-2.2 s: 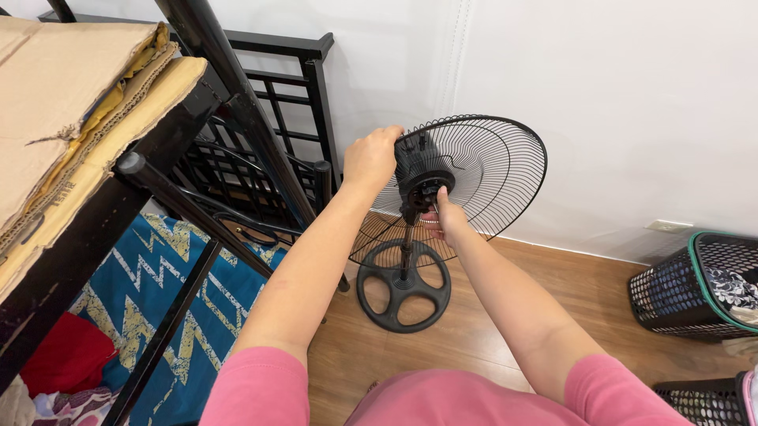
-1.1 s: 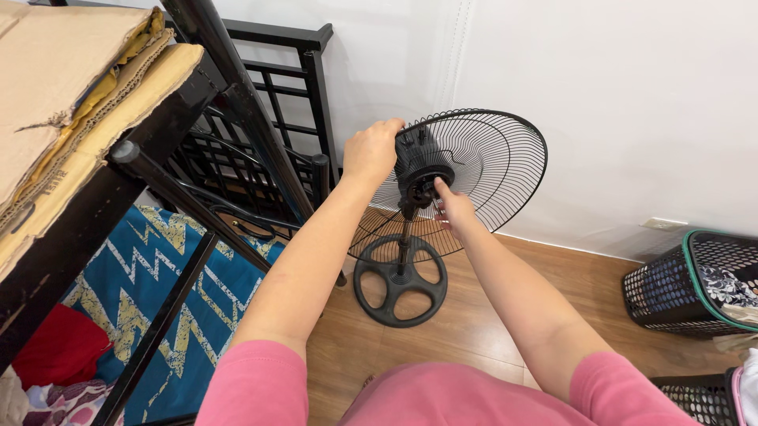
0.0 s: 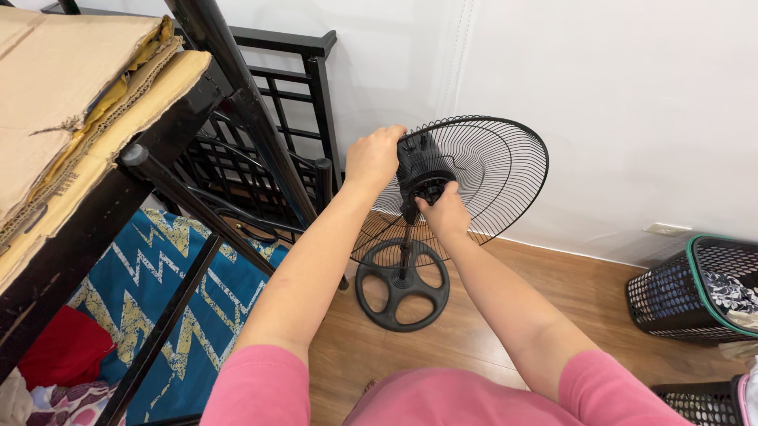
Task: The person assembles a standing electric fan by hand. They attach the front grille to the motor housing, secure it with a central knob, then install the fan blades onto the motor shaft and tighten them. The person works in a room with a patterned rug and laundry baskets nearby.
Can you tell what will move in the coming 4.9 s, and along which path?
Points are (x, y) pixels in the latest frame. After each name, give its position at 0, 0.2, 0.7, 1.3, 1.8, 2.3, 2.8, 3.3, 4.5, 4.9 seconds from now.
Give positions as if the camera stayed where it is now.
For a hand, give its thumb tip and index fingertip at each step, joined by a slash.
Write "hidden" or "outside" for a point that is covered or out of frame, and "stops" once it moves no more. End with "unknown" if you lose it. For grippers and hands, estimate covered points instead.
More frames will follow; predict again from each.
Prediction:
right hand: (416, 201)/(448, 191) (419, 199)/(450, 194) (428, 189)/(448, 198) (442, 184)/(438, 204) (423, 193)/(450, 195) (447, 187)/(424, 209) (420, 193)/(450, 193) (438, 183)/(432, 203) (457, 190)/(449, 192) (456, 194)/(433, 201)

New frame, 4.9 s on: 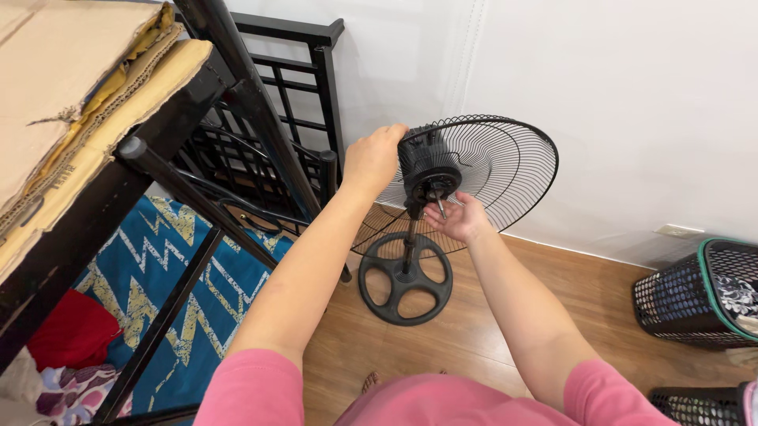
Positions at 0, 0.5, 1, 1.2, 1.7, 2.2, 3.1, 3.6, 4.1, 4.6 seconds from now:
left hand: (389, 146)/(403, 130) (386, 146)/(401, 130) (393, 162)/(386, 137) (362, 180)/(357, 156) (353, 175)/(359, 153) (356, 172)/(359, 153) (355, 174)/(361, 153) (357, 175)/(359, 151) (359, 176)/(362, 156) (358, 176)/(361, 158)
right hand: (457, 195)/(433, 202) (455, 190)/(438, 193) (452, 193)/(442, 192) (449, 195)/(440, 195) (438, 195)/(447, 195) (438, 186)/(432, 196) (429, 186)/(450, 191) (430, 186)/(451, 196) (440, 181)/(440, 202) (443, 182)/(438, 202)

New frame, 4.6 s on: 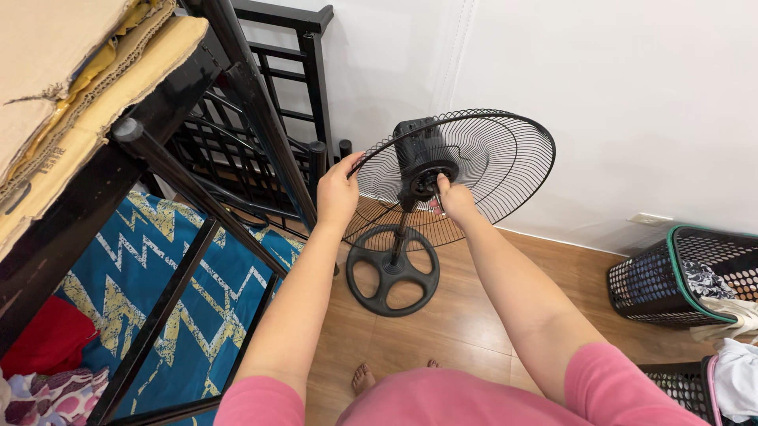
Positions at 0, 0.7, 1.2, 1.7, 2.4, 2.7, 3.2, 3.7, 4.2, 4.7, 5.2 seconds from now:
left hand: (356, 170)/(359, 152) (356, 171)/(360, 153) (354, 171)/(357, 154) (353, 171)/(356, 153) (354, 172)/(357, 153) (354, 171)/(357, 153) (354, 171)/(356, 153) (354, 172)/(357, 154) (354, 171)/(356, 154) (355, 171)/(358, 153) (416, 195)/(425, 184)
right hand: (440, 175)/(435, 194) (441, 174)/(435, 198) (443, 175)/(422, 191) (440, 171)/(428, 187) (444, 173)/(429, 184) (442, 171)/(427, 185) (423, 178)/(440, 184) (418, 184)/(451, 182) (417, 185)/(452, 182) (425, 180)/(445, 186) (423, 182)/(445, 185)

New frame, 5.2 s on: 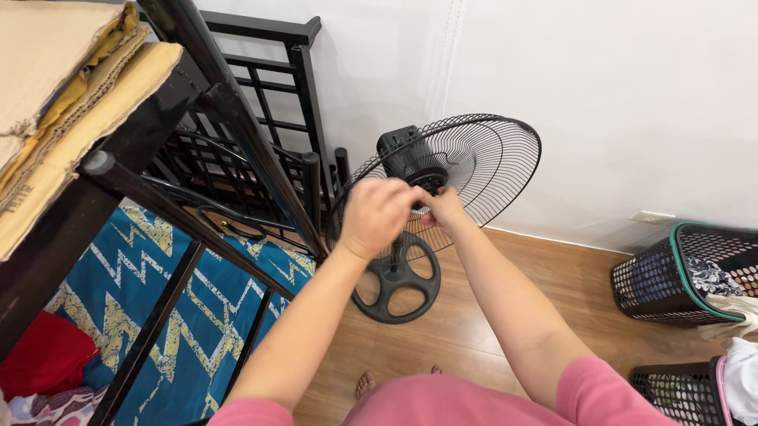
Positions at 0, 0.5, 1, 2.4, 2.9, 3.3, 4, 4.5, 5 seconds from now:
left hand: (406, 203)/(415, 192) (419, 194)/(426, 214) (416, 189)/(424, 202) (393, 159)/(398, 132) (393, 159)/(399, 131) (393, 159)/(400, 132) (373, 156)/(394, 132) stops
right hand: (416, 188)/(439, 190) (427, 212)/(428, 224) (425, 214)/(429, 223) (418, 192)/(440, 195) (427, 187)/(430, 200) (430, 187)/(427, 202) (438, 181)/(424, 195) (422, 185)/(435, 192) (416, 191)/(445, 187)

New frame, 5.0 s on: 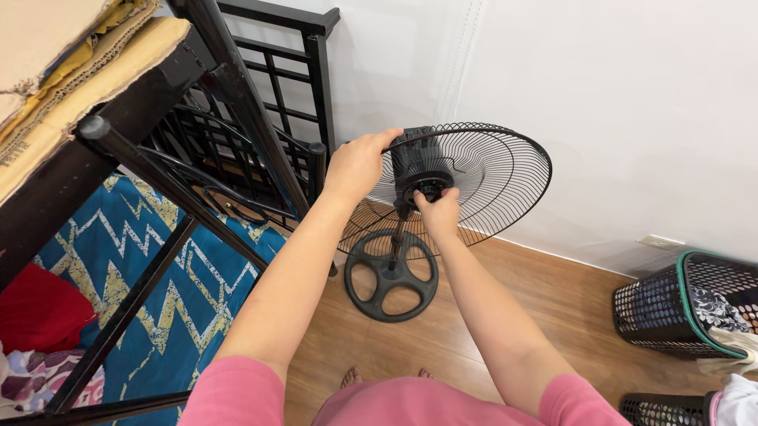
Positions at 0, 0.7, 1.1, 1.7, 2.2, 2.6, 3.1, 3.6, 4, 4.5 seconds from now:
black wire fan grille: (451, 188) (440, 193) (422, 189) (418, 187) (423, 203) (419, 197) stops
black plastic locking knob: (430, 192) (417, 195) (411, 199) stops
left hand: (375, 149)/(396, 129) (371, 158)/(374, 122) (320, 182)/(316, 170) (323, 198)/(313, 196) (418, 217)/(426, 224) (413, 215)/(421, 221) (411, 215)/(425, 223) (408, 213)/(419, 222) stops
right hand: (416, 191)/(446, 190) (426, 192)/(433, 197) (503, 175)/(522, 177) (509, 166)/(516, 166) (430, 147)/(420, 127) (426, 138)/(415, 125) stops

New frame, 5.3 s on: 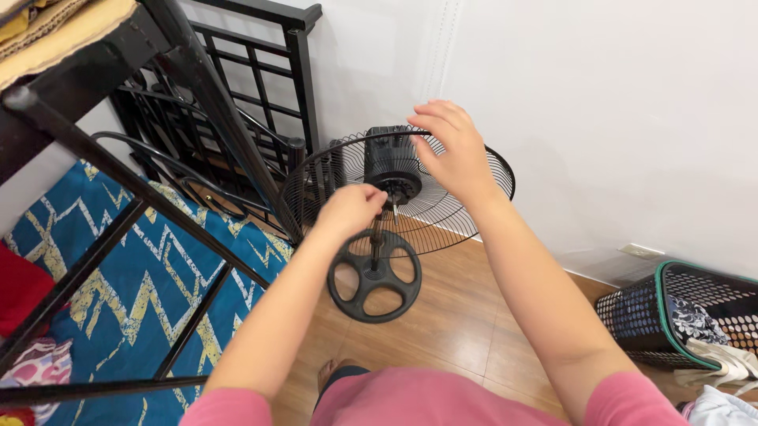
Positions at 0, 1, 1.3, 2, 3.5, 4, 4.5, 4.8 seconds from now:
black plastic locking knob: (396, 193) (406, 213) (413, 206) (405, 207) stops
black standing fan body with motor housing: (391, 159) (401, 174) stops
left hand: (385, 193)/(380, 198) (404, 169)/(401, 143) stops
right hand: (415, 136)/(413, 119) (383, 216)/(431, 209) (391, 208)/(427, 202) (399, 220)/(418, 221) (406, 203)/(416, 211) (413, 203)/(406, 212) (422, 204)/(401, 215) (422, 206)/(399, 216)

